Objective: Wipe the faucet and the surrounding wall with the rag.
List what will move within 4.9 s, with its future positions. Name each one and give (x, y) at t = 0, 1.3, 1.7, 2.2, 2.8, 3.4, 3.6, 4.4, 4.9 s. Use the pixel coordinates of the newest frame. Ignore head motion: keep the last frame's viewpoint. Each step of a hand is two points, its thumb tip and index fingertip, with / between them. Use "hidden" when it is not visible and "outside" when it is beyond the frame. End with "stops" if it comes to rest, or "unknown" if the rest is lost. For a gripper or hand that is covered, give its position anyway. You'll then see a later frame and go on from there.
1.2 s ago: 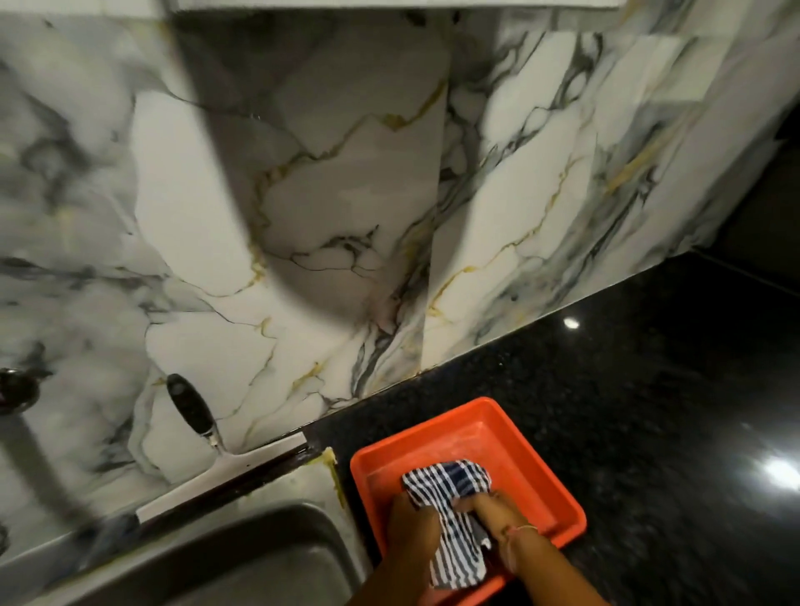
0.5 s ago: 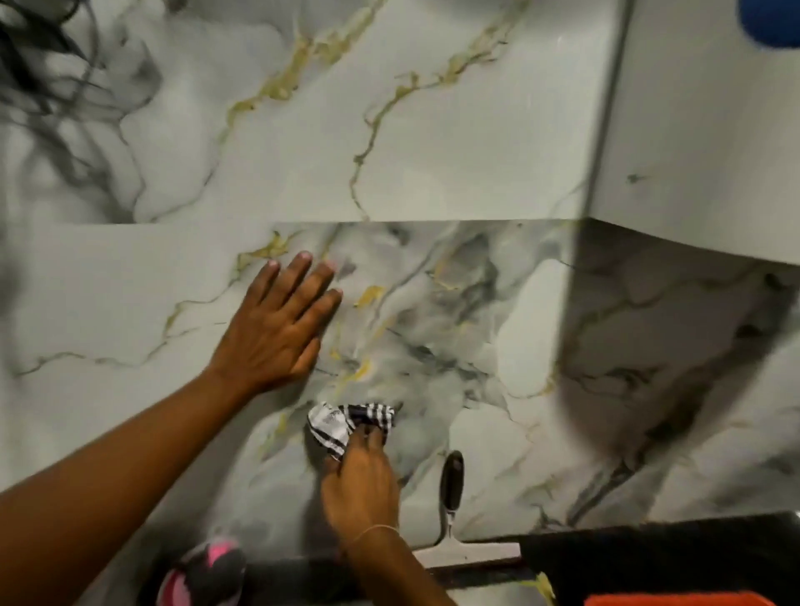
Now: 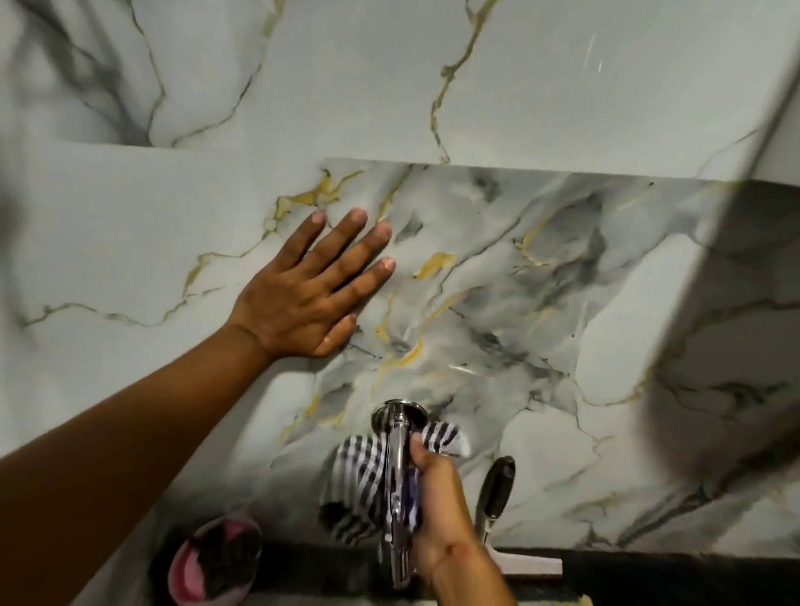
blue and white checked rag: (381, 481) (380, 521) (388, 482) (390, 497) (402, 517) (397, 477) (414, 515) (403, 512) (380, 446)
right hand: (406, 437)/(371, 443) (395, 482)/(371, 492) (375, 562)/(345, 498) (377, 575)/(368, 556) (414, 470)/(369, 484) (404, 439)/(360, 459) (403, 492)/(399, 502) (348, 554)/(340, 536) (360, 477)/(352, 456)

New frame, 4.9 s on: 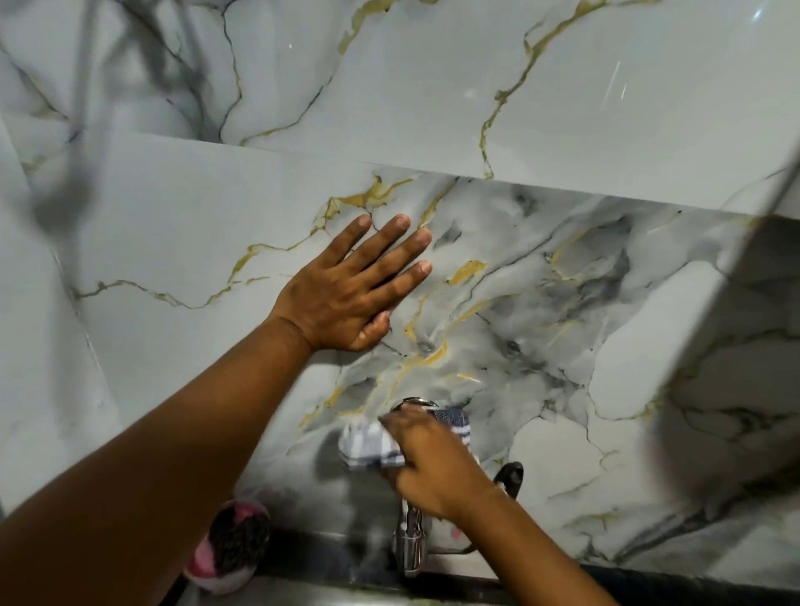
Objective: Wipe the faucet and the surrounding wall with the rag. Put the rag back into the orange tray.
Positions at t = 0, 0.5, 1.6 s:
blue and white checked rag: (400, 440) (441, 555) outside
left hand: (394, 300)/(428, 246) (427, 361)/(437, 312) outside
right hand: (381, 467)/(373, 447) (453, 604)/(440, 576) outside

